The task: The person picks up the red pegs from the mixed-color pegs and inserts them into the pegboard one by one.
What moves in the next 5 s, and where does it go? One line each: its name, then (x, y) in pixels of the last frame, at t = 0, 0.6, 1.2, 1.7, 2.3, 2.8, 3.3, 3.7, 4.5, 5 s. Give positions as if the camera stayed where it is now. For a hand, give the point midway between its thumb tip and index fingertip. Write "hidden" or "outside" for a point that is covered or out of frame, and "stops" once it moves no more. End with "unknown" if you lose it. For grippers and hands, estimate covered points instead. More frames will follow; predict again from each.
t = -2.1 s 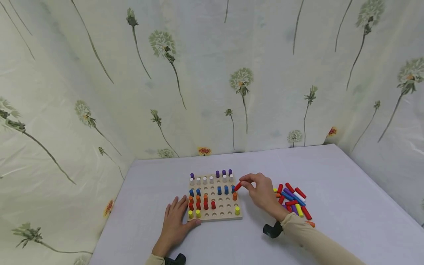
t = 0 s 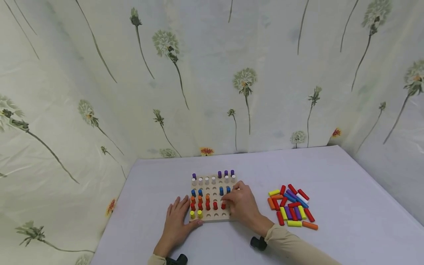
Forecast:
red peg: (276, 205) (276, 205) (276, 205) (276, 205) (276, 205) (276, 205) (276, 203) (275, 203) (275, 201) (271, 196)
right hand: (230, 197) (228, 199) (227, 201) (239, 196) (264, 195) (280, 198) (280, 201) (279, 202) (280, 196) (280, 191)

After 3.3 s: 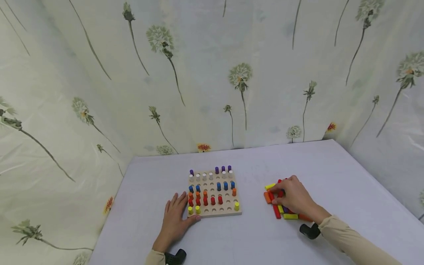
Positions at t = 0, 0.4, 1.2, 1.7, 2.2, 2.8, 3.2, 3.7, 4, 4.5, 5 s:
red peg: (272, 197) (272, 197) (272, 195) (267, 191) (261, 190) (253, 192) (245, 192) (239, 191) (237, 192) (233, 194) (231, 196)
right hand: (277, 196) (275, 197) (277, 191) (276, 185) (271, 186) (262, 186) (255, 185) (249, 185) (247, 186) (243, 187) (240, 189)

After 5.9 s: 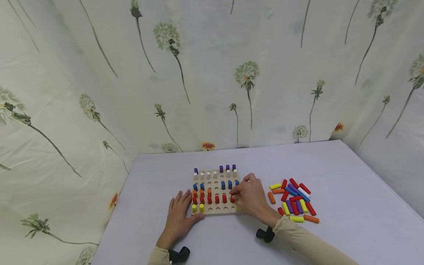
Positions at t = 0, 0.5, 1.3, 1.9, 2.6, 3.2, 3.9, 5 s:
red peg: (281, 211) (281, 211) (281, 211) (281, 211) (282, 211) (275, 212) (269, 212) (269, 201)
right hand: (239, 192) (238, 195) (240, 193) (271, 198) (282, 213) (276, 215) (269, 212) (275, 193)

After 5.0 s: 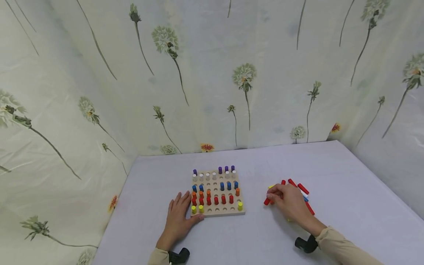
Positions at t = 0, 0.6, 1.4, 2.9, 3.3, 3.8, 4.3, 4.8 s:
red peg: (268, 201) (259, 198) (253, 195) (239, 198) stops
right hand: (274, 193) (268, 191) (261, 187) (244, 193) stops

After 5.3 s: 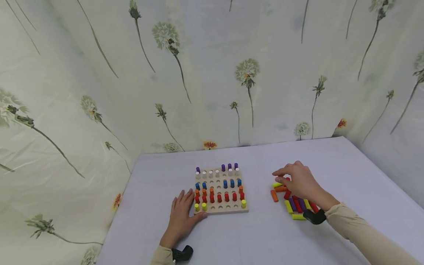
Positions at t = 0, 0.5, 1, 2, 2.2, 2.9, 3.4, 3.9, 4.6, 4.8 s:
red peg: (286, 181) (286, 181) (287, 181) (284, 185) (281, 183) (264, 180) (250, 178) (241, 178) (221, 179) (218, 180)
right hand: (280, 176) (299, 176) (291, 180) (289, 178) (285, 177) (270, 173) (257, 172) (249, 171) (230, 174) (227, 175)

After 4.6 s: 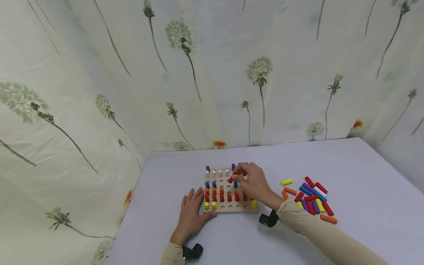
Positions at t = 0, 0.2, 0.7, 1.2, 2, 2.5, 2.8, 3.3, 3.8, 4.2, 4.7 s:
red peg: (231, 179) (228, 179) (224, 179) (215, 177) (209, 180) stops
right hand: (240, 174) (237, 175) (232, 175) (225, 173) (216, 175) (216, 174) (215, 174) (212, 176) (212, 175) (225, 169) (280, 165)

